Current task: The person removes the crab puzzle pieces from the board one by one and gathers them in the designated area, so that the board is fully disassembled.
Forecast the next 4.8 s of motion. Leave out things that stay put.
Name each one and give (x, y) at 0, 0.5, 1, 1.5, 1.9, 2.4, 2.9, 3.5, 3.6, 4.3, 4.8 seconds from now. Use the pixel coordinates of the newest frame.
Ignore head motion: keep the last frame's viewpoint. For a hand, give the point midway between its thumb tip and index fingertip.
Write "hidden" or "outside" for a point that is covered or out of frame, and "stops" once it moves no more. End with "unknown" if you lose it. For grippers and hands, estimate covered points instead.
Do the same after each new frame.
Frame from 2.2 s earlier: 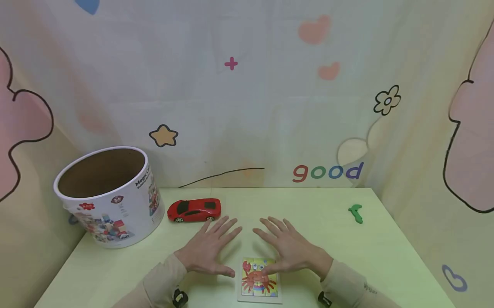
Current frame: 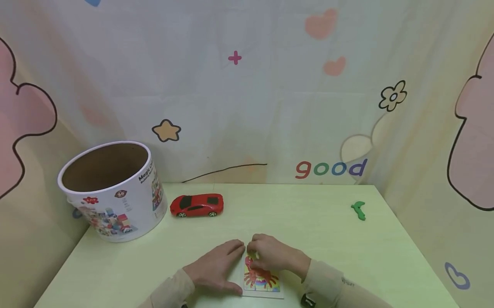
yellow puzzle piece with red crab claw: (250, 260) (250, 259) (251, 258) (251, 258) (251, 257) (253, 254) (259, 252) (267, 249) (269, 249) (279, 247) (284, 248)
right hand: (251, 253) (251, 252) (251, 254) (251, 253) (250, 251) (253, 251) (258, 247) (265, 244) (267, 243) (275, 242) (280, 243)

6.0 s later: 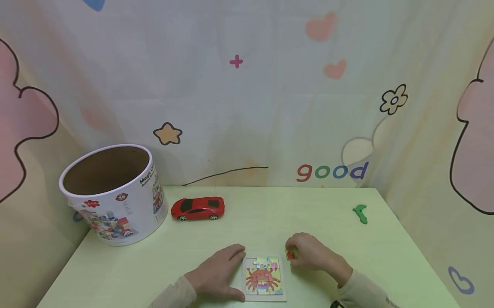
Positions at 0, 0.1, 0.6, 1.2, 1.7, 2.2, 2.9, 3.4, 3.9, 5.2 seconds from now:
right hand: (289, 249) (289, 250) (290, 251) (289, 251) (289, 250) (278, 249) (265, 253) (259, 256) (257, 258) (257, 259)

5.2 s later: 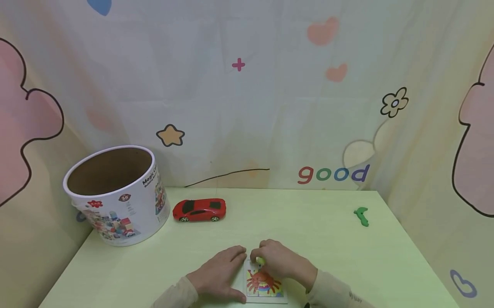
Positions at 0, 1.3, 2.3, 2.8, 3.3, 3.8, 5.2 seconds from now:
yellow puzzle piece with crab eyes: (260, 261) (264, 257) (265, 258) (274, 252) (285, 250) (293, 250) (309, 252)
right hand: (258, 261) (261, 255) (261, 254) (270, 248) (280, 246) (288, 245) (303, 249)

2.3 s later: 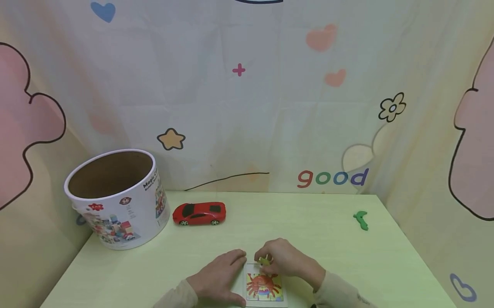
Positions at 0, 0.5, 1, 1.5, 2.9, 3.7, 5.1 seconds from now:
yellow puzzle piece with crab eyes: (265, 261) (274, 255) (285, 253) (293, 254) (309, 256) (310, 258) hidden
right hand: (261, 257) (270, 251) (280, 249) (287, 248) (303, 252) (304, 256) (290, 253)

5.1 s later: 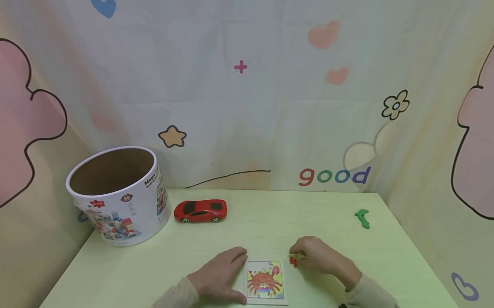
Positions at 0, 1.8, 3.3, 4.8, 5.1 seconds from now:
yellow puzzle piece with red crab claw: (276, 268) (276, 264) (275, 266) (287, 257) (289, 256)
right hand: (291, 251) (273, 258) (272, 261) (281, 252) (283, 251)

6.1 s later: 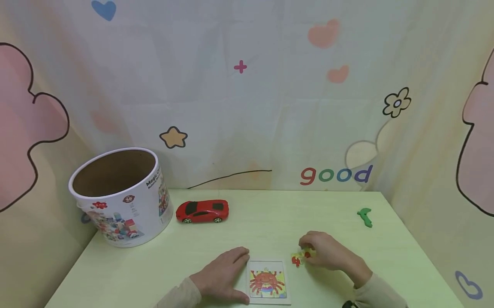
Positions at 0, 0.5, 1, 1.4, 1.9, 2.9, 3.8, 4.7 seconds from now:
yellow puzzle piece with red crab claw: (308, 253) (316, 253) (321, 254) (325, 254) (329, 256) (330, 257) hidden hidden
right hand: (301, 247) (309, 247) (313, 248) (318, 249) (321, 251) (323, 256) (307, 247) (278, 254)

